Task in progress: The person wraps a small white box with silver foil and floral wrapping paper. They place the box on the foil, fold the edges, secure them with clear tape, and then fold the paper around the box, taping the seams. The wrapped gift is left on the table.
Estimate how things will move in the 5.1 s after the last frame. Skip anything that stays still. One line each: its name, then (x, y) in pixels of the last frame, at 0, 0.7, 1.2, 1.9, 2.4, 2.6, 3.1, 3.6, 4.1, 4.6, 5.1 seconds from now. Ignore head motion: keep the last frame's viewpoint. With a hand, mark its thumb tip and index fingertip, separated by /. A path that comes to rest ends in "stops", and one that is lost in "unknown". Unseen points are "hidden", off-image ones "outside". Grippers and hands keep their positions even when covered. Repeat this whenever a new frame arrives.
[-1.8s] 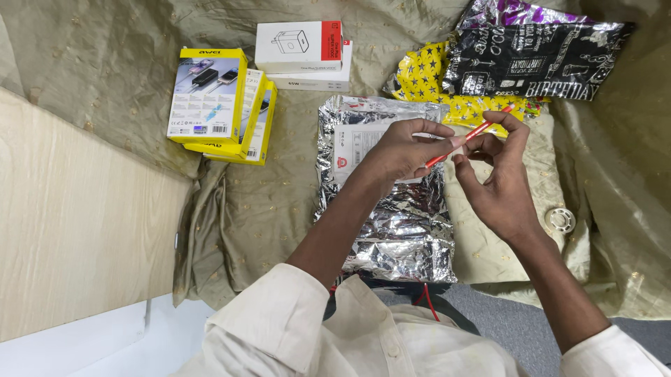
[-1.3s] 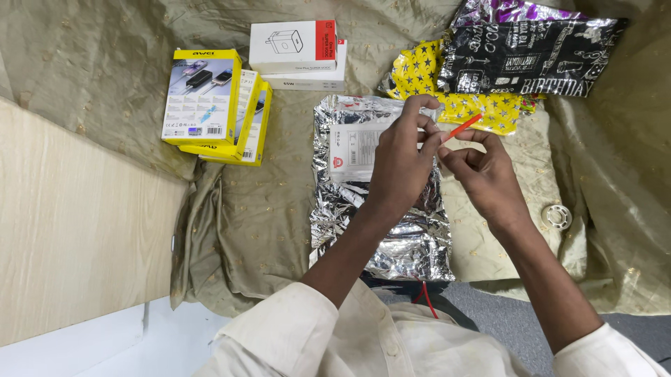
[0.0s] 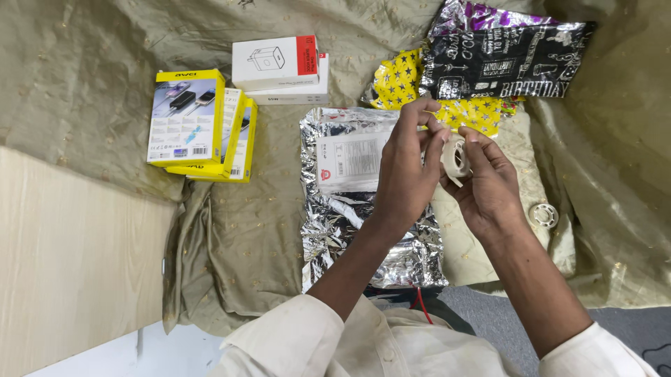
clear tape roll with white core: (455, 159) (448, 176) (416, 180) (415, 189) (411, 177) (411, 171) (426, 182) (406, 175) (410, 186) (409, 164) (372, 157)
left hand: (447, 131)/(434, 100) (456, 148)/(449, 118) (424, 152)/(412, 126) (415, 154)/(408, 157) (415, 155)/(411, 157) (407, 154)/(402, 153) (421, 149)/(415, 144) (403, 149)/(400, 151) (406, 149)/(401, 145) (354, 142)/(342, 122) (352, 124)/(348, 122)
right hand: (474, 138)/(463, 134) (460, 163)/(451, 154) (420, 169)/(413, 156) (424, 163)/(408, 176) (411, 183)/(405, 174) (412, 187)/(406, 159) (426, 167)/(417, 171) (405, 172)/(403, 154) (410, 166)/(402, 171) (396, 175)/(410, 149) (355, 200)/(355, 156)

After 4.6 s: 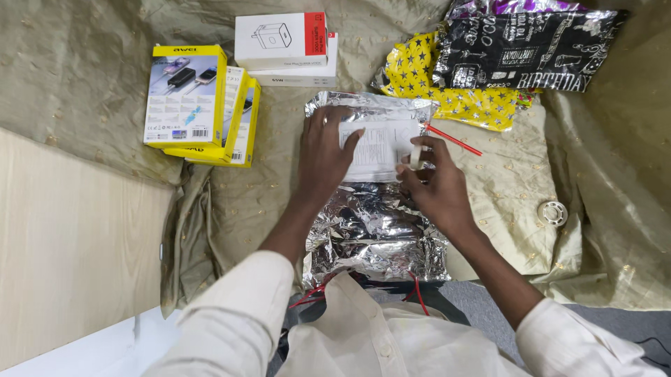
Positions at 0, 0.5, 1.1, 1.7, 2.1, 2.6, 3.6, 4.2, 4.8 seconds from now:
clear tape roll with white core: (415, 158) (376, 150) (396, 154) (407, 204) (405, 204) (406, 203) (407, 195) (409, 194) (411, 191)
silver foil wrapping paper with blue floral side: (374, 192) (367, 203) (370, 212) (370, 213) (372, 212) (371, 211) (368, 207) stops
left hand: (358, 134)/(346, 114) (354, 115)/(350, 112) (374, 178)/(364, 145) (366, 182)/(373, 146) (365, 176)/(375, 145) (368, 184)/(376, 147) (370, 178)/(381, 140) (369, 178)/(383, 140) (370, 180)/(374, 138)
right hand: (401, 169)/(416, 143) (358, 194)/(359, 149) (378, 177)/(400, 136) (394, 220)/(412, 183) (394, 219)/(408, 183) (396, 221)/(408, 185) stops

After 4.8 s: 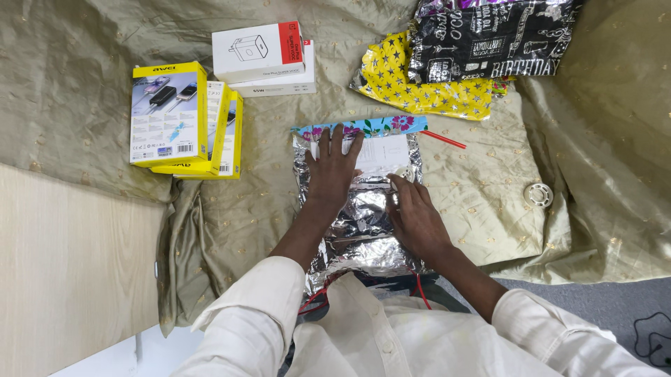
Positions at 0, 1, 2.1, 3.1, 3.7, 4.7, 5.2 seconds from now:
left hand: (359, 174)/(360, 132) (358, 135)/(346, 136) (350, 135)/(299, 147) (355, 141)/(304, 117) (369, 179)/(359, 136) stops
right hand: (389, 211)/(393, 175) (391, 208)/(397, 176) (393, 209)/(396, 176) (392, 208)/(393, 179) (393, 207)/(393, 179) (391, 213)/(387, 181) (376, 223)/(378, 187)

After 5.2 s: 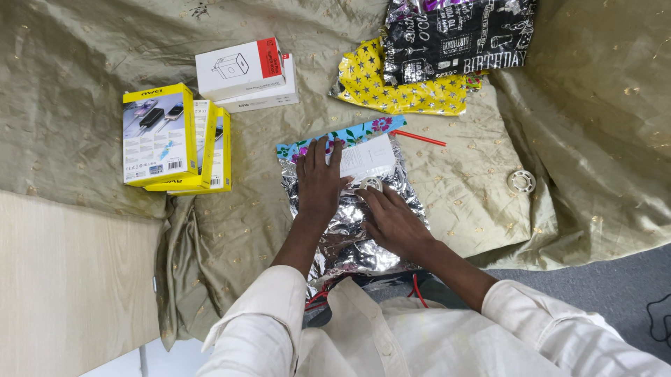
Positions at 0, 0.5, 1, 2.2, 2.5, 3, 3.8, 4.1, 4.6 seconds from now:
clear tape roll with white core: (371, 187) (363, 191) (360, 200) (360, 199) (373, 190) (400, 160) (378, 160) stops
left hand: (350, 181)/(338, 141) (348, 183)/(338, 143) (343, 180)/(348, 143) (355, 201)/(365, 152) (361, 187)/(369, 150) (363, 186)/(368, 150) (372, 183)/(359, 141) (376, 183)/(365, 140) (375, 181)/(364, 139)
right hand: (363, 225)/(362, 190) (356, 233)/(357, 194) (348, 240)/(353, 201) (347, 242)/(353, 201) (361, 214)/(368, 189) (384, 158)/(388, 155) (375, 145)/(383, 154) (373, 142)/(380, 151) (373, 149)/(386, 160)

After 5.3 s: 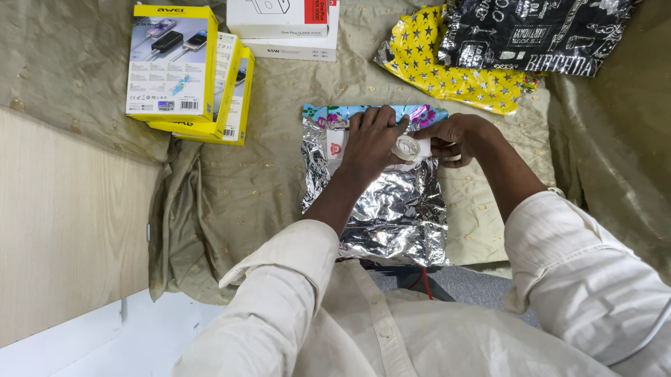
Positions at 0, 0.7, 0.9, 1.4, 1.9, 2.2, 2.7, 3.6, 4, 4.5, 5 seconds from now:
clear tape roll with white core: (407, 148) (407, 148) (410, 145) (420, 141) (412, 173) (409, 170) (412, 161) stops
red pencil: (469, 133) (469, 133) (469, 133) (469, 133) (469, 133) (469, 133) (469, 133) (459, 126) (461, 131) (511, 100) (434, 95)
left hand: (406, 165)/(407, 120) (402, 162)/(410, 117) (403, 161)/(407, 119) (408, 159)/(409, 125) (406, 155)/(408, 126) (412, 155)/(407, 125) (411, 153)/(408, 122) (417, 149)/(406, 118) stops
right hand: (410, 136)/(425, 143) (398, 165)/(409, 154) (411, 152)/(413, 156) (423, 134)/(416, 151) (419, 150)/(419, 172) (412, 161)/(417, 193) (418, 142)/(421, 131) (455, 139)/(461, 127) (459, 145)/(466, 134) (476, 109)/(488, 107) (419, 110)/(423, 104)

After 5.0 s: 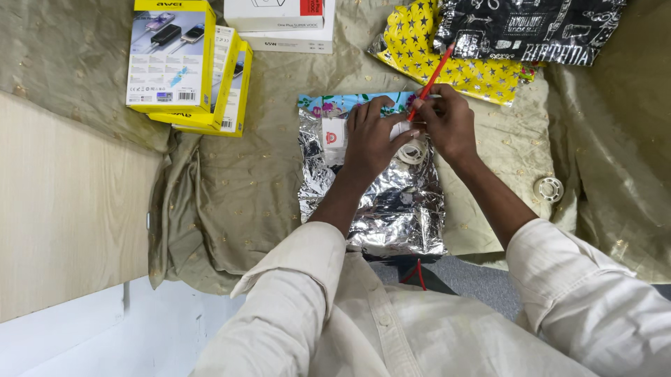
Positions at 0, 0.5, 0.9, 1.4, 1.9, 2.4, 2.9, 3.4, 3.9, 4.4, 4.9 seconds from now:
red pencil: (431, 83) (462, 74) (452, 76) (428, 80) (420, 83) (423, 81) (426, 76) (425, 81) (439, 80) (434, 77) (431, 80)
right hand: (417, 102)/(421, 96) (451, 83)/(454, 66) (457, 60)/(445, 80) (424, 69)/(425, 80) (404, 103)/(414, 95) (412, 100)/(419, 77) (411, 95)/(423, 78) (408, 101)/(423, 90) (419, 98)/(435, 87) (417, 97)/(426, 78) (415, 100)/(425, 83)

